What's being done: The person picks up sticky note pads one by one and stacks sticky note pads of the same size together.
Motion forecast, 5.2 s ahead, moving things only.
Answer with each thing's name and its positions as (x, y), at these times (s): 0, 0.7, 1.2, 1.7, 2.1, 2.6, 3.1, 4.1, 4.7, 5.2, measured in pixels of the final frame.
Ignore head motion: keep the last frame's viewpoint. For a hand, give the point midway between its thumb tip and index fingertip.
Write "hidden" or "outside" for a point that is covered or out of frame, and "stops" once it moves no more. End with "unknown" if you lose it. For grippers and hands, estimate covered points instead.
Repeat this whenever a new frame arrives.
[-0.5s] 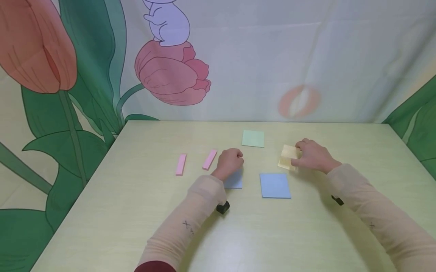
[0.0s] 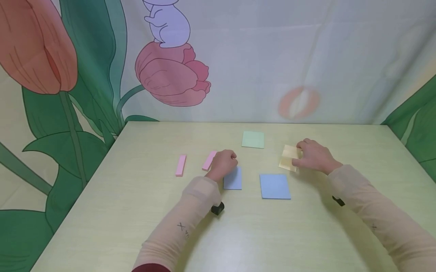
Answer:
yellow sticky note pad: (290, 157) (291, 155) (292, 154) (291, 155) (289, 155) (284, 156) (278, 158) (264, 164) (254, 167) (247, 170)
left hand: (228, 156) (222, 159) (220, 161) stops
right hand: (283, 152) (284, 150) (284, 150) (283, 150) (281, 150) (276, 151) (271, 152) (259, 157) (250, 161) (244, 163)

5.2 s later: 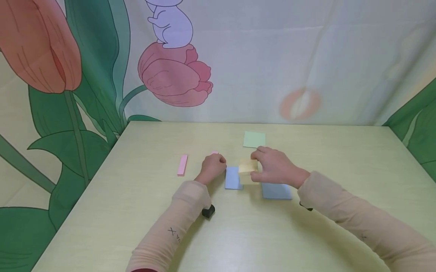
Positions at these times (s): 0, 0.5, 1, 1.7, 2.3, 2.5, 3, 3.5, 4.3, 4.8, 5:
yellow sticky note pad: (248, 170) (243, 171) (239, 172) (237, 174) (236, 175) (235, 175) stops
right hand: (245, 163) (239, 163) (236, 164) (234, 165) (233, 166) (233, 167) (231, 167) (230, 168) (230, 172) stops

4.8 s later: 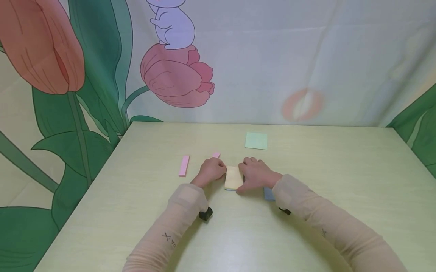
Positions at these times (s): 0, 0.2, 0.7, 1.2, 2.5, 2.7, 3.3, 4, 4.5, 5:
left hand: (218, 168) (218, 168) (218, 169) (219, 171) (221, 167) (221, 167) (219, 170) (222, 182) stops
right hand: (232, 176) (231, 174) (239, 169) (239, 171) (240, 160) (239, 160) (237, 155) (229, 160) (229, 160) (230, 157)

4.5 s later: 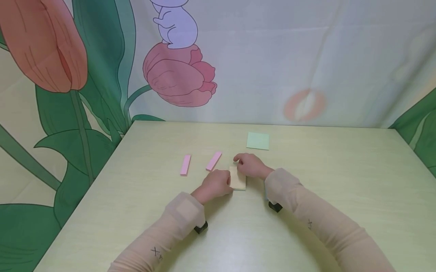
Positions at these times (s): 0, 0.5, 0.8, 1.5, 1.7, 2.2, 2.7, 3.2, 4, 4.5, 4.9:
left hand: (222, 182) (223, 183) (223, 184) (230, 162) (232, 155) (236, 149) (234, 146) (236, 147) (240, 152) stops
right hand: (230, 160) (232, 157) (236, 155) (248, 147) (251, 145) (256, 144) (259, 142) (258, 143) (258, 144) (260, 145) (262, 146)

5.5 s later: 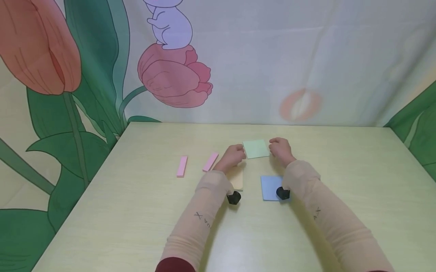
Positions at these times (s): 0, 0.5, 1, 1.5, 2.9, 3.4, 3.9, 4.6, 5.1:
green square sticky note pad: (256, 149) (257, 151) (259, 155) (260, 156) (263, 160) stops
right hand: (260, 143) (259, 144) (259, 146) (265, 150) (265, 153) (265, 153) (263, 153) (264, 154) (263, 149)

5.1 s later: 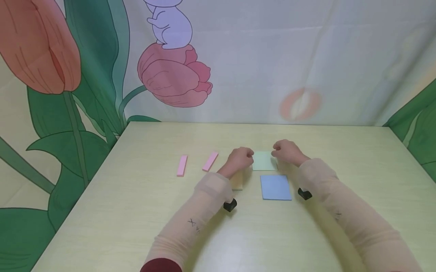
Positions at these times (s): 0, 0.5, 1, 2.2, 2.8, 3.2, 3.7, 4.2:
left hand: (244, 154) (248, 167) (253, 181) (253, 185) stops
right hand: (262, 148) (262, 152) (261, 156) (260, 157) (261, 158) (261, 159) (262, 157) (263, 155)

